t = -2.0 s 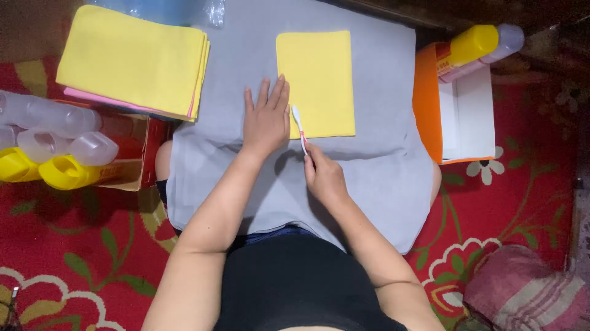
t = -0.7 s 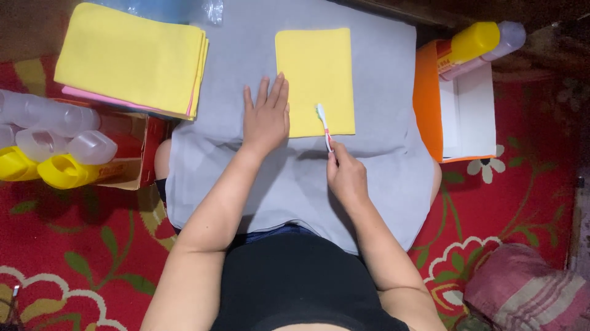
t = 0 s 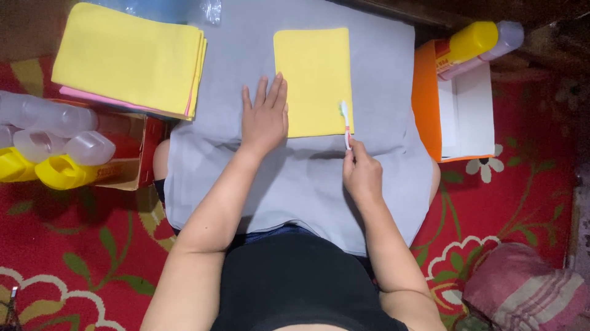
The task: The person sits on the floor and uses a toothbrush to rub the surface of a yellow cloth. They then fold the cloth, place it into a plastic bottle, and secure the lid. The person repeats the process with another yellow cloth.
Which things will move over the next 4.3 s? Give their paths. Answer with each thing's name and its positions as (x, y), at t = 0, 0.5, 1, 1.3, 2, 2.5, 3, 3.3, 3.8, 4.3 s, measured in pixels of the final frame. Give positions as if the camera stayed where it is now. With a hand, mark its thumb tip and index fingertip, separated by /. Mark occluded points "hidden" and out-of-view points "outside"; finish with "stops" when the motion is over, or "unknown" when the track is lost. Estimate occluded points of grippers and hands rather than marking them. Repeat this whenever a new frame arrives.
red and white toothbrush: (348, 141) (351, 141) (310, 148) (303, 152) (316, 150) (336, 148) (356, 148) (355, 148) (311, 155) (305, 159)
right hand: (349, 154)/(349, 144) (354, 155)/(352, 146) (312, 164)/(309, 152) (306, 165)/(304, 154) (319, 162)/(317, 154) (338, 162)/(337, 152) (357, 160)/(357, 152) (357, 160)/(357, 153) (315, 171)/(311, 159) (309, 173)/(306, 163)

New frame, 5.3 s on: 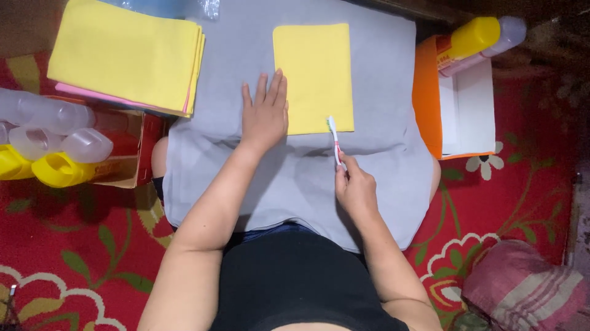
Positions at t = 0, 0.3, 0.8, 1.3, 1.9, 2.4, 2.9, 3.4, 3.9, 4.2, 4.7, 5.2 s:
red and white toothbrush: (338, 154) (344, 153) (351, 153) (360, 150) (384, 80) (386, 77) (384, 71) (384, 72) (384, 75) (385, 76) (384, 81) (384, 81)
clear plastic sleeve: hidden hidden hidden hidden hidden hidden hidden outside (205, 31) (217, 59) (222, 54) (223, 56)
left hand: (285, 103)/(284, 80) (285, 103)/(284, 80) (285, 103)/(284, 80) (285, 102)/(285, 80) (293, 101)/(282, 76) (204, 16)/(197, 2) outside outside (229, 110)/(243, 111) (220, 141)/(240, 129) (234, 127)/(227, 111) (243, 125)/(235, 107)
right hand: (341, 168)/(339, 159) (345, 168)/(345, 158) (354, 167)/(352, 159) (362, 165)/(363, 157) (377, 94)/(386, 79) (384, 83)/(401, 65) (387, 75)/(396, 61) (388, 76)/(394, 63) (386, 77)/(391, 65) (383, 78)/(388, 65) (291, 140)/(295, 124) (298, 122)/(298, 119)

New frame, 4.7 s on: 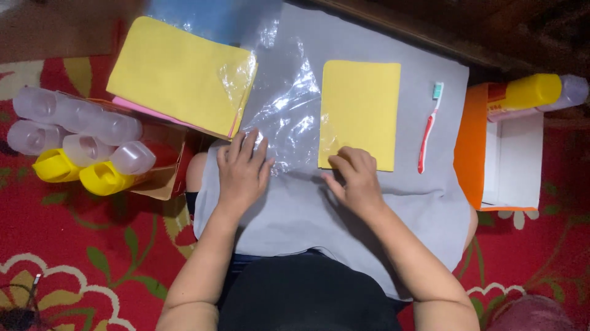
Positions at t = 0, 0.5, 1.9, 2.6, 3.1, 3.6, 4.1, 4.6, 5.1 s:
yellow cloth: (360, 115) (359, 115) (357, 128) (334, 122) (332, 123) (332, 125) (333, 126) (348, 118) (353, 119)
clear plastic sleeve: (281, 106) (282, 108) (342, 128) (342, 128) (342, 128) (343, 135) (341, 134) (356, 125) (360, 125)
left hand: (272, 158)/(267, 142) (280, 158)/(275, 139) (324, 130)/(325, 123) (297, 109)/(299, 105) (299, 123)/(293, 109) (299, 141)/(289, 112) (296, 147)/(304, 127) (313, 139)/(325, 123) (328, 148)/(332, 132)
right hand: (324, 175)/(331, 160) (333, 158)/(334, 155) (382, 131)/(392, 123) (373, 130)/(375, 125) (367, 132)/(371, 125) (363, 140)/(378, 119) (361, 141)/(366, 126) (366, 143)/(368, 126) (374, 152)/(377, 137)

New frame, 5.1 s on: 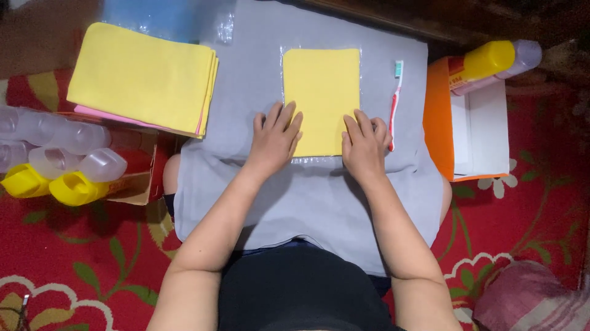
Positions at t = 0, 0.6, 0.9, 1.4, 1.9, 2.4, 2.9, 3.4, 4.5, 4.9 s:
yellow cloth: (323, 103) (324, 103) (325, 103) (325, 104) (325, 104) (330, 104) (334, 99) stops
clear plastic sleeve: (323, 105) (325, 106) (326, 106) (326, 107) (326, 107) (330, 106) (334, 101) stops
left hand: (299, 133)/(301, 117) (304, 160)/(291, 115) (304, 160)/(293, 119) (304, 163)/(296, 127) (300, 146)/(299, 136) (305, 144)/(304, 134) (301, 136)/(304, 128) (209, 147)/(203, 140) (121, 158)/(77, 175) (117, 158)/(78, 175)
right hand: (346, 133)/(347, 118) (355, 149)/(364, 142) (360, 147)/(362, 145) (361, 147)/(368, 139) (350, 151)/(348, 139) (354, 148)/(352, 138) (352, 145)/(353, 136) (353, 145)/(353, 137) (360, 147)/(357, 136) (358, 148)/(355, 136)

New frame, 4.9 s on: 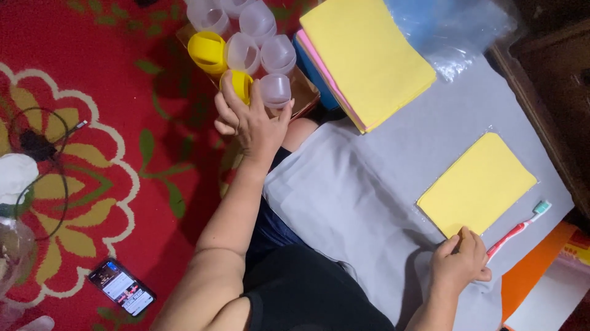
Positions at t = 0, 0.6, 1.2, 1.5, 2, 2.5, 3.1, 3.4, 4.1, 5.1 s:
yellow cloth: (477, 188) (477, 188) (477, 188) (477, 188) (477, 188) (477, 188) (469, 185) (464, 191) (465, 192) (456, 193)
clear plastic sleeve: (475, 189) (475, 189) (475, 189) (475, 189) (475, 189) (475, 189) (467, 187) (463, 192) (464, 193) (456, 194)
clear bottle with red label: (277, 101) (277, 105) (313, 86) (451, 123) (449, 124) (439, 130) (433, 136) stops
translucent bottle lid: (275, 90) (275, 91) (363, 127) (471, 200) (460, 201) (459, 143) (455, 146) stops
left hand: (289, 96)/(254, 85) (290, 99)/(256, 85) (350, 144)/(355, 110) (457, 184)/(485, 185) (441, 165)/(468, 171) (408, 180)/(450, 179) (420, 222)/(448, 217) (418, 218)/(439, 220) (426, 214)/(435, 214) (422, 207)/(437, 202)
right hand: (457, 240)/(462, 229) (458, 240)/(463, 229) (462, 236)/(477, 227) (463, 219)/(485, 209) (465, 214)/(461, 213) (461, 159)/(465, 150) (444, 253)/(461, 238) (449, 253)/(455, 245) (466, 253)/(465, 249) (466, 244)/(483, 243)

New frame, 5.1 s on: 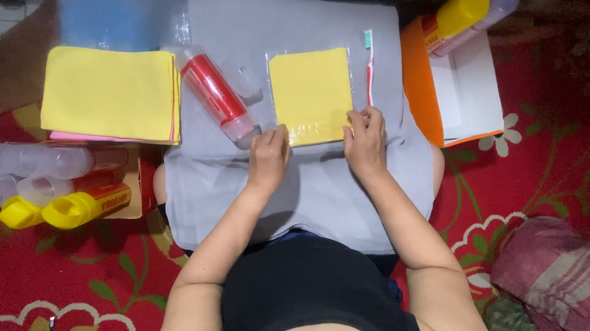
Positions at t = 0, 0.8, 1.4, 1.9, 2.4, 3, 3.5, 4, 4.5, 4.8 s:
yellow cloth: (312, 97) (313, 96) (314, 98) (313, 96) (314, 97) (313, 105) (311, 101) (312, 99) (316, 116) (316, 115)
clear plastic sleeve: (312, 97) (312, 97) (313, 99) (312, 97) (313, 98) (313, 106) (311, 103) (311, 101) (315, 117) (316, 116)
left hand: (282, 140)/(285, 127) (294, 144)/(294, 135) (291, 140)/(292, 128) (284, 130)/(290, 124) (305, 143)/(298, 126) (294, 138)/(295, 130) (290, 122)/(290, 118) (306, 134)/(297, 117) (301, 143)/(300, 133) (300, 134)/(297, 126)
right hand: (347, 127)/(351, 116) (335, 140)/(333, 130) (343, 131)/(338, 127) (338, 122)/(335, 120) (331, 133)/(331, 121) (337, 133)/(334, 127) (334, 116)/(331, 113) (328, 125)/(327, 112) (331, 141)/(330, 133) (333, 129)/(329, 122)

